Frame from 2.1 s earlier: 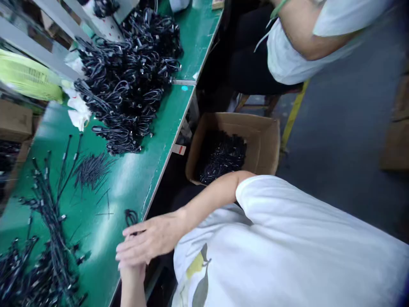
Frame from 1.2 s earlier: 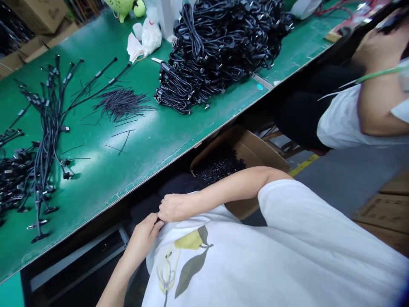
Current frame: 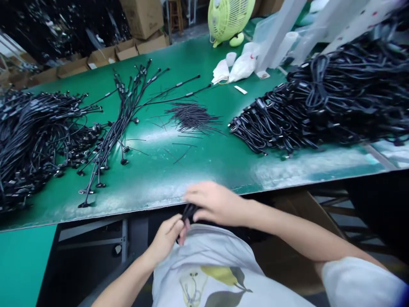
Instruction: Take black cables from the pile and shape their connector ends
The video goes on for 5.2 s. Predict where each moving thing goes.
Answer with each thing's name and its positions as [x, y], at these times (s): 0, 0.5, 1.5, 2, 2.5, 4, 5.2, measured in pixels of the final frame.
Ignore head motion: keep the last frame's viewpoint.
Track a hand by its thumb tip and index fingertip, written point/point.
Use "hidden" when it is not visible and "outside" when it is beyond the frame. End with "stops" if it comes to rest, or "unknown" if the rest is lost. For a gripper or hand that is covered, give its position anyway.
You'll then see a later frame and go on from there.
black cable: [188, 214] [165, 181] [184, 201] [175, 208] [164, 184] [166, 169] hidden
thin black twist tie: hidden [197, 145] [174, 196] hidden hidden hidden hidden
left hand: [183, 217]/[186, 229] [165, 190]/[172, 195] [182, 205]/[180, 213] [180, 211]/[180, 208] [158, 202]/[171, 200] [170, 178]/[174, 178] [123, 176]/[121, 165]
right hand: [190, 209]/[189, 200] [199, 154]/[201, 154] [186, 217]/[173, 207] [181, 213]/[185, 204] [162, 175]/[172, 184] [183, 186]/[185, 194] [199, 169]/[192, 170]

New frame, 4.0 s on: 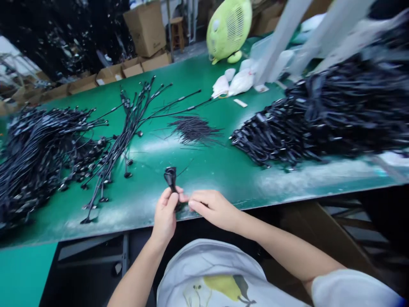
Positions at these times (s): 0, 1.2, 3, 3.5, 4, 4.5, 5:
black cable: hidden hidden [50, 115] [140, 127] [151, 157] [130, 170] [115, 160]
left hand: [177, 193]/[180, 193] [129, 189]/[127, 179] [43, 204]/[52, 202] [98, 175]/[103, 176] [120, 172]/[138, 172] [94, 178]/[105, 179] [83, 173]/[92, 168]
right hand: [189, 201]/[191, 210] [205, 184]/[197, 184] unknown

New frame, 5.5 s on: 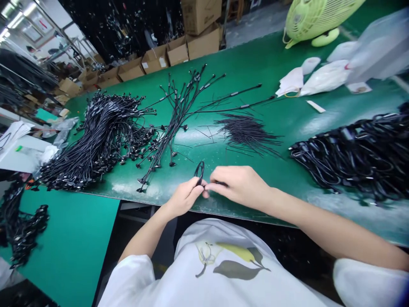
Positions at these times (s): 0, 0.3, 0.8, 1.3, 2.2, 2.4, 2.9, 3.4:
black cable: [200, 173] [201, 163] [205, 169] [198, 171] [216, 187] [218, 187] [222, 186] [213, 198]
left hand: [207, 187]/[209, 192] [193, 168]/[203, 181] [187, 169]/[200, 186] [201, 179]/[206, 189] [220, 189]/[223, 197] [218, 192]/[223, 197] [219, 191]/[222, 200] [215, 199]/[214, 208]
right hand: [206, 185]/[213, 185] [211, 162]/[209, 167] [215, 159]/[215, 170] [206, 163]/[197, 162] [210, 158]/[210, 166] [207, 162]/[208, 164] [220, 164]/[215, 168] [212, 205]/[218, 202]

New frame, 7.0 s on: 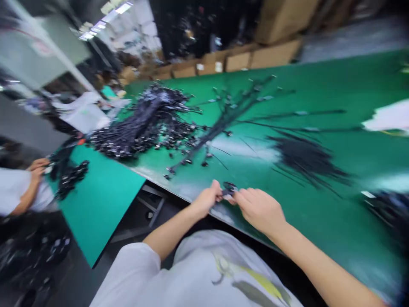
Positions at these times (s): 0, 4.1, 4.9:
black cable: hidden [206, 141] [241, 175]
left hand: [216, 177]/[228, 200] [181, 174]/[184, 176] [220, 177]/[227, 186]

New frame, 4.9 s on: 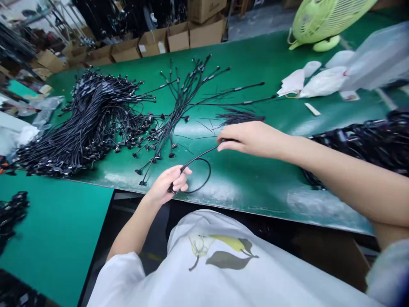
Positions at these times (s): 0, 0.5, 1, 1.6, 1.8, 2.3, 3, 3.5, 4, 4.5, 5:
black cable: [201, 162] [253, 129] [208, 169] [184, 152] [201, 171] [205, 160] [213, 170] [224, 175] [222, 179] [221, 191] [212, 171]
left hand: [183, 171]/[192, 176] [149, 160]/[149, 163] [195, 169]/[200, 173] [153, 160]/[162, 156] [185, 163]/[192, 164] [198, 162]/[206, 174] [197, 176]/[208, 186] [215, 183]/[218, 195] [221, 175]/[225, 187] [221, 189]/[221, 195] [214, 174]/[211, 183]

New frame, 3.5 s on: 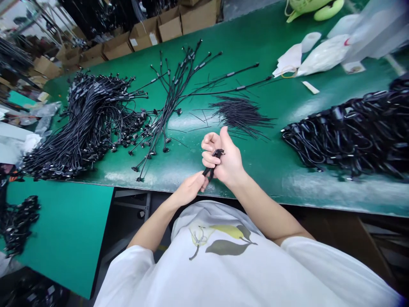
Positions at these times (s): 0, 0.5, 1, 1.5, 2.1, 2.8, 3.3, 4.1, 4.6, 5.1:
black cable: [212, 165] [210, 169] [214, 181] [204, 162] [208, 161] [221, 161] [215, 156] [203, 146] [203, 155] [196, 156]
left hand: [204, 174]/[210, 185] [209, 165]/[215, 176] [213, 179]/[214, 185] [205, 165]/[204, 174] [208, 164]/[209, 173] [216, 171]/[220, 167] [213, 170]/[214, 160] [195, 157]/[211, 165] [215, 173]/[207, 154] [209, 159]/[208, 153]
right hand: [222, 123]/[208, 142] [209, 121]/[207, 142] [215, 182]/[219, 182] [258, 134]/[258, 133] [265, 139]/[265, 140] [220, 176]/[220, 179] [219, 175]/[210, 174] [205, 156]/[206, 162] [208, 159]/[213, 167] [217, 158]/[217, 155]

